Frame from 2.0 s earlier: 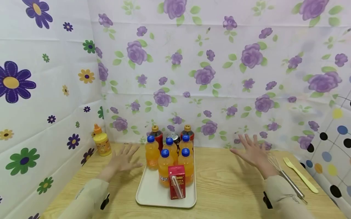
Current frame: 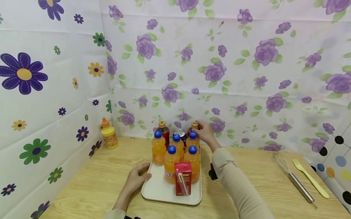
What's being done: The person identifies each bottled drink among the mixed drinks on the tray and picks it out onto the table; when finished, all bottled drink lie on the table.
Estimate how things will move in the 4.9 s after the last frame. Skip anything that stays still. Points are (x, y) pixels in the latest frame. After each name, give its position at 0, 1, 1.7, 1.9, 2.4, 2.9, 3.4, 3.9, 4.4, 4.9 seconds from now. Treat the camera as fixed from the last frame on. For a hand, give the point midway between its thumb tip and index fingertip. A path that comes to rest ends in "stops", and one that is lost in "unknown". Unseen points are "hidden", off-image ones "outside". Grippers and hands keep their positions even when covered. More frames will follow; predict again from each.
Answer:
red-labeled tea bottle with gold cap: (194, 131) (194, 131) (198, 129) (204, 128) (230, 134) (252, 144) (260, 146) stops
right hand: (192, 124) (190, 125) (196, 117) (202, 112) (228, 116) (248, 127) (259, 129) (260, 132) (257, 120) (232, 118)

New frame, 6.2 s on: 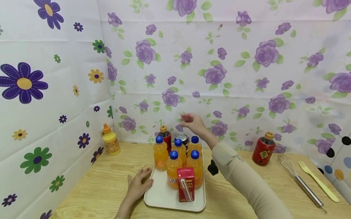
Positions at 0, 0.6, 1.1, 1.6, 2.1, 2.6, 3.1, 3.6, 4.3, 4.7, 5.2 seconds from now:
red-labeled tea bottle with gold cap: (165, 139) (165, 139) (165, 139) (165, 139) (166, 140) (165, 140) (165, 141) (159, 132) (175, 105) (213, 101) (235, 126)
right hand: (178, 118) (157, 109) (155, 117) (159, 123) (160, 127) (159, 128) (158, 129) (156, 120) (175, 84) (211, 82) (234, 105)

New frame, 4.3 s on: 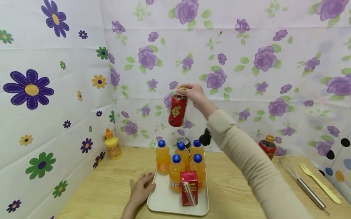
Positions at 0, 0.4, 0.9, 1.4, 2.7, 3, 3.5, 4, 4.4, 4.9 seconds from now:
red-labeled tea bottle with gold cap: (178, 109) (214, 105) (237, 129) (237, 142) (227, 149) stops
right hand: (177, 89) (212, 86) (235, 108) (235, 123) (224, 133) (225, 132) (216, 129) (197, 138) (190, 142) (193, 142)

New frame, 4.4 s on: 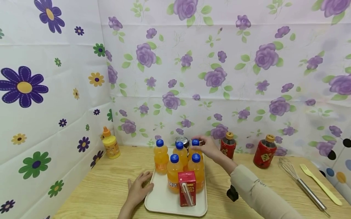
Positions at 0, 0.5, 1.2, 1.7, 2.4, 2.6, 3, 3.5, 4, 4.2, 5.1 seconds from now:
orange soda bottle with blue cap: (196, 150) (197, 150) (215, 154) (235, 161) (246, 154) (246, 152) stops
right hand: (189, 142) (192, 142) (211, 137) (230, 143) (241, 136) (242, 134) (243, 131) (227, 127) (197, 147) (191, 154) (190, 158)

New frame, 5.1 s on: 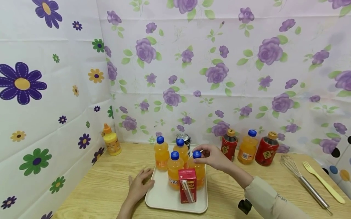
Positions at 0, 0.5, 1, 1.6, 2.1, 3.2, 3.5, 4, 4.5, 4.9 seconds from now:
orange soda bottle with blue cap: (197, 167) (200, 165) (220, 161) (263, 164) (276, 165) stops
right hand: (191, 155) (196, 152) (217, 143) (260, 147) (273, 147) (263, 131) (234, 131) (189, 138) (175, 138) (175, 143)

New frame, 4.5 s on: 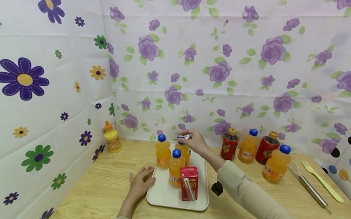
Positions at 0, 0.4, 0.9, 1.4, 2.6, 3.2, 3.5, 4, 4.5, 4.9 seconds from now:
orange soda bottle with blue cap: (183, 151) (183, 152) (190, 154) (204, 160) (247, 164) (257, 162) stops
right hand: (176, 137) (176, 141) (188, 142) (202, 146) (244, 147) (253, 145) (254, 144) (233, 133) (180, 126) (158, 126)

